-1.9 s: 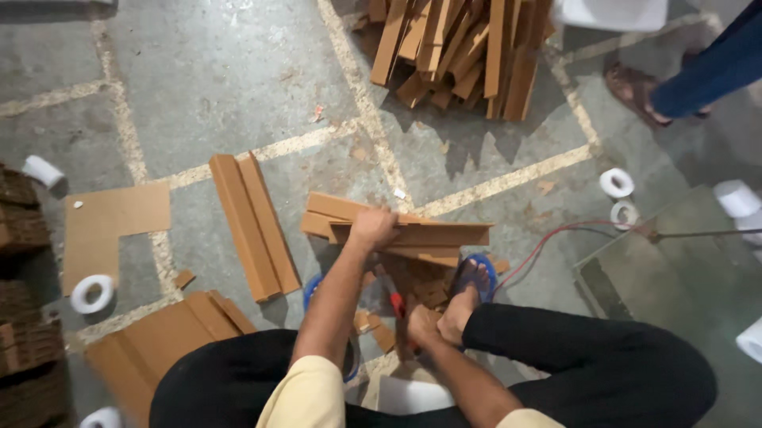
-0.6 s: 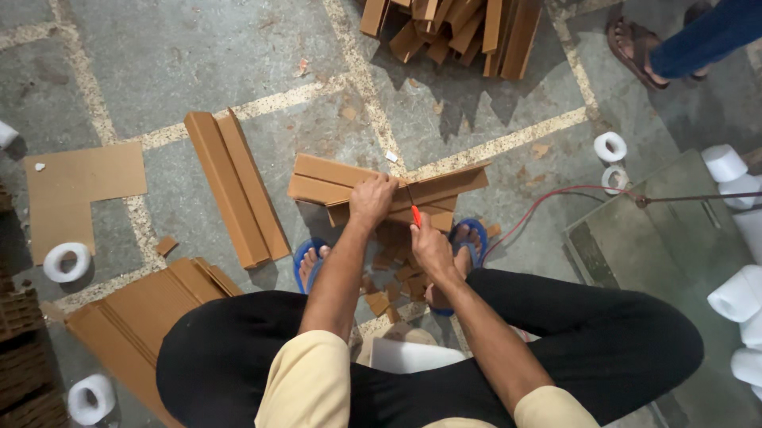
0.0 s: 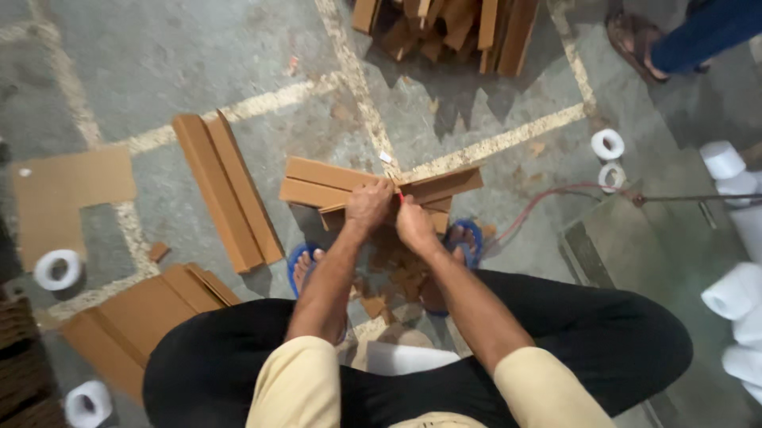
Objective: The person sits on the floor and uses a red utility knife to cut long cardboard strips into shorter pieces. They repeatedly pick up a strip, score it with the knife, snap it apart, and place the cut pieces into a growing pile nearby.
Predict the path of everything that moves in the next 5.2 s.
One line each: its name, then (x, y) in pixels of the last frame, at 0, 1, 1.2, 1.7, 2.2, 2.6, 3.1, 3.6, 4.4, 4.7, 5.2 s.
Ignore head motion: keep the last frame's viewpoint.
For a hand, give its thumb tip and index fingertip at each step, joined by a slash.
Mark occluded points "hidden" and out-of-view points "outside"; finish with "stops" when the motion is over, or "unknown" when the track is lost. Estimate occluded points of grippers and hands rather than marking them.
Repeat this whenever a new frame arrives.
red utility knife: (401, 201) (420, 215) (418, 208) (418, 231) (404, 296) stops
notched cardboard template strip: (408, 184) (409, 187) (409, 184) (413, 194) (438, 201) (440, 226) outside stops
angled cardboard strip: (405, 194) (405, 197) (404, 197) (405, 200) (421, 201) (416, 176) (569, 135) (571, 192) (508, 210) (488, 133) (530, 20)
left hand: (382, 195)/(384, 188) (392, 192)/(394, 189) (395, 194)/(396, 191) (387, 193)/(389, 189) (393, 212)/(400, 187) (395, 216)/(400, 203) (495, 149)/(489, 144) (495, 176)/(487, 167) (465, 193)/(459, 186) (432, 137)/(427, 137) (416, 130)/(408, 111)
right hand: (404, 209)/(408, 206) (416, 225)/(426, 222) (414, 220)/(424, 218) (414, 245)/(421, 240) (411, 220)/(414, 201) (420, 161)/(418, 166) (512, 138)/(509, 135) (503, 179)/(494, 180) (466, 198)/(467, 208) (427, 235)/(418, 210) (495, 118)/(478, 119)

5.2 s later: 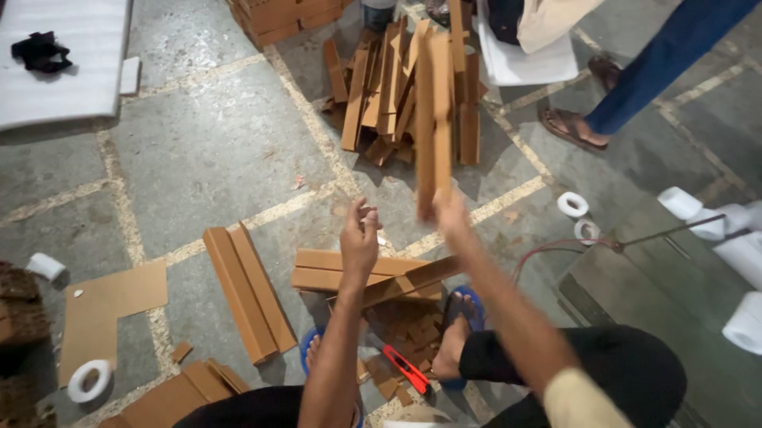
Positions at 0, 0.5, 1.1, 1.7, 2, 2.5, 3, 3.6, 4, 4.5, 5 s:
red utility knife: (406, 369) (406, 369) (406, 369) (406, 369) (406, 369) (406, 369) (406, 369) (406, 369) (394, 347) (398, 280) (395, 283)
notched cardboard template strip: (399, 285) (370, 300) (379, 310) (384, 291) (383, 274) (373, 256) (375, 258) (374, 243) (381, 254) stops
angled cardboard strip: (433, 125) (447, 141) (463, 161) stops
angled cardboard strip: (239, 295) (220, 296) (221, 249) (366, 273) (379, 269) (379, 268) (377, 269) (376, 253) (382, 264) stops
left hand: (374, 212)/(366, 200) (254, 323)/(222, 337) (255, 298)/(241, 286) (323, 275)/(325, 274) (323, 283)/(317, 274) (310, 282)/(307, 277) (306, 283)/(304, 277) (303, 252)/(296, 250) (370, 263)/(367, 261) (375, 267)/(375, 264) (375, 266)/(376, 263)
right hand: (441, 193)/(430, 197) (403, 290)/(404, 275) (420, 297)/(411, 286) (412, 280)/(409, 273) (407, 258)/(399, 251) (448, 253)/(452, 241) (447, 254)/(447, 243) (393, 325)/(397, 314) (405, 359)/(402, 347) (403, 292)/(408, 280) (402, 299)/(409, 283)

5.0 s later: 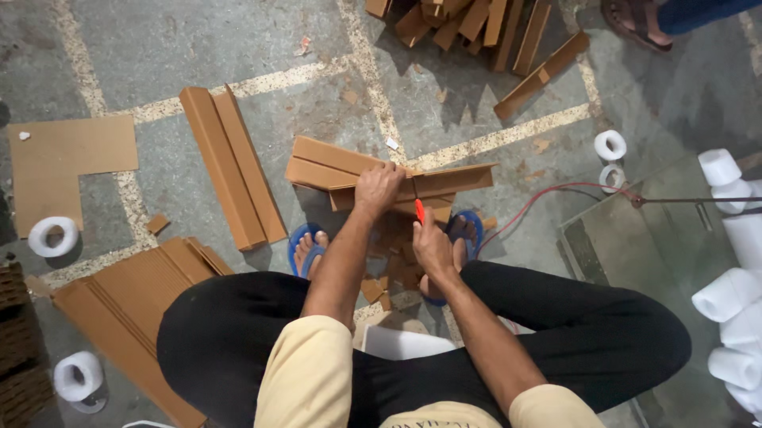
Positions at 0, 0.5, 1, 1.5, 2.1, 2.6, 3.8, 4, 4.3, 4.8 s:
red utility knife: (419, 209) (415, 201) (428, 216) (429, 207) (420, 196) (390, 297) stops
notched cardboard template strip: (413, 176) (412, 174) (414, 178) (416, 175) (416, 181) (419, 188) (413, 269) stops
angled cardboard strip: (411, 187) (412, 188) (408, 188) (413, 189) (409, 191) (409, 190) (491, 136) (485, 140) (490, 162) (471, 173)
left hand: (394, 180)/(396, 177) (393, 181)/(395, 177) (393, 178)/(399, 170) (402, 181)/(405, 177) (402, 182)/(406, 174) (389, 200)/(398, 178) (483, 167)/(487, 160) (490, 160)/(493, 165) (480, 162)/(466, 161) (467, 179)/(454, 180)
right hand: (416, 223)/(427, 208) (412, 212)/(422, 208) (424, 223)/(433, 215) (423, 220)/(435, 216) (420, 205)/(429, 204) (408, 234)/(412, 220) (497, 163)/(493, 157) (502, 165)/(495, 165) (485, 174)/(479, 168) (470, 179)/(469, 182)

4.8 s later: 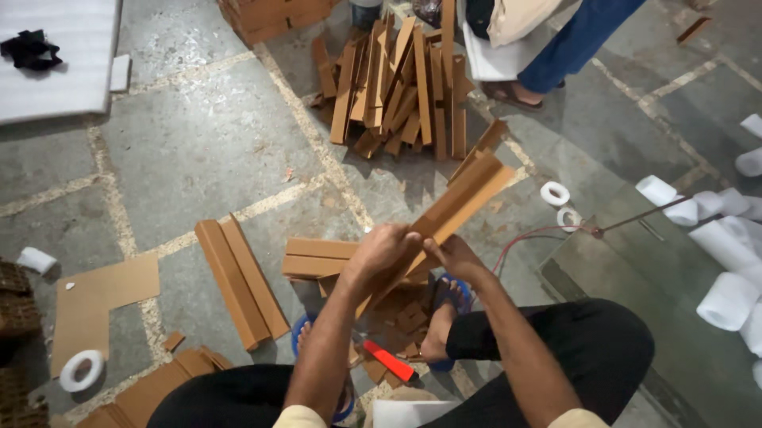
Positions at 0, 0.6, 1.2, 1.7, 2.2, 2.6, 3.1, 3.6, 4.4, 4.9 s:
red utility knife: (388, 360) (388, 360) (388, 360) (388, 360) (388, 360) (388, 360) (388, 360) (388, 360) (378, 347) (401, 284)
notched cardboard template strip: (331, 285) (331, 285) (331, 285) (309, 304) (331, 294) (368, 255) (373, 227) (375, 230) (372, 245) (367, 242)
angled cardboard strip: (431, 234) (379, 199) (455, 109) hidden hidden hidden hidden hidden hidden hidden
angled cardboard strip: (232, 284) (232, 284) (232, 284) (210, 294) (354, 236) (379, 261) (379, 266) (379, 265) (386, 263) (380, 258)
left hand: (416, 236)/(410, 240) (370, 204)/(372, 207) (281, 253)/(247, 252) (250, 326)/(221, 344) (314, 261)/(323, 248) (341, 269)/(334, 264) (307, 275)/(301, 263) (306, 277)/(301, 273) (374, 257)/(378, 255) (367, 257)/(366, 257)
right hand: (427, 238)/(429, 241) (389, 281)/(389, 270) (414, 213)/(418, 200) (412, 285)/(412, 266) (414, 285)/(408, 269) (423, 262)/(417, 254) (444, 261)/(458, 239) (447, 256)/(448, 249) (387, 377)/(386, 362) (402, 300)/(408, 279)

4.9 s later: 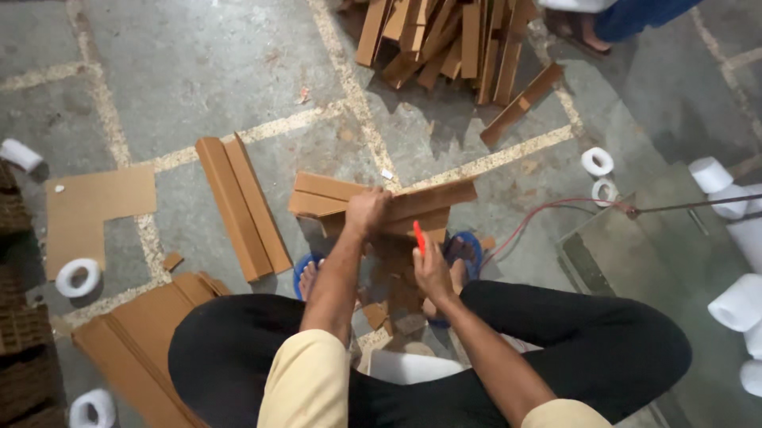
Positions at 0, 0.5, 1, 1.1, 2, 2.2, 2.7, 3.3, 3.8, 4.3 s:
red utility knife: (419, 237) (409, 224) (406, 225) (407, 226) (411, 218) (410, 218) (405, 199) (400, 286) (391, 318) (391, 318)
notched cardboard template strip: (402, 194) (403, 195) (399, 195) (399, 195) (399, 192) (397, 192) (398, 184) (408, 205) (388, 203) (390, 244)
angled cardboard strip: (399, 204) (400, 206) (397, 205) (398, 206) (395, 204) (394, 203) (395, 194) (403, 216) (401, 195) (460, 122)
left hand: (383, 200)/(382, 200) (382, 202)/(383, 202) (385, 201)/(384, 202) (384, 203)/(385, 202) (385, 200)/(389, 193) (389, 196)/(389, 192) (393, 202)/(392, 200) (391, 207)/(395, 198) (382, 222)/(388, 206) (430, 176)/(424, 160)
right hand: (415, 250)/(424, 230) (407, 237)/(414, 226) (405, 239)/(414, 232) (405, 240)/(416, 233) (412, 232)/(421, 226) (411, 230)/(420, 226) (409, 217)/(418, 216) (401, 290)/(408, 282) (397, 201)/(394, 196) (439, 153)/(439, 143)

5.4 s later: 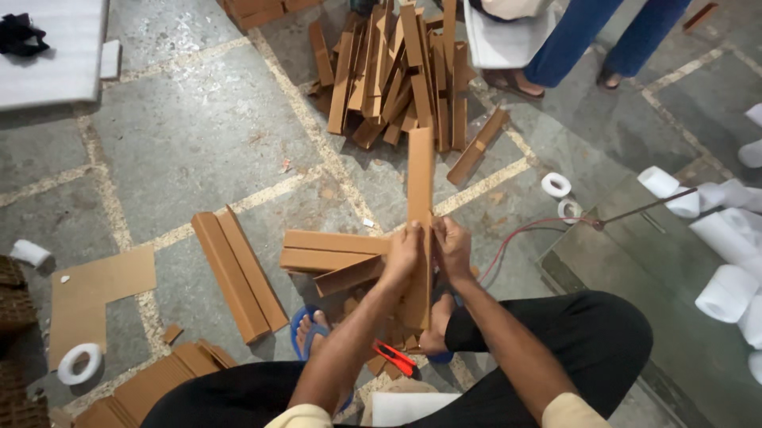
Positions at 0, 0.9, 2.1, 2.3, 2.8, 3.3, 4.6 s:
notched cardboard template strip: (357, 275) (357, 275) (358, 275) (368, 298) (352, 283) (342, 259) (364, 244)
angled cardboard strip: (419, 228) (424, 175) (436, 132) stops
angled cardboard strip: (230, 277) (230, 277) (211, 275) (204, 283) (376, 263) (364, 277) (383, 265)
left hand: (418, 221)/(429, 234) (391, 219)/(386, 210) (250, 301)/(214, 320) (236, 294)/(205, 315) (334, 260)/(344, 254) (304, 280)/(302, 272) (370, 263)/(362, 246)
right hand: (435, 219)/(435, 233) (453, 224)/(451, 224) (417, 267)/(410, 261) (419, 273)/(412, 267) (417, 275)/(412, 267) (429, 267)/(431, 244) (399, 372)/(403, 364)

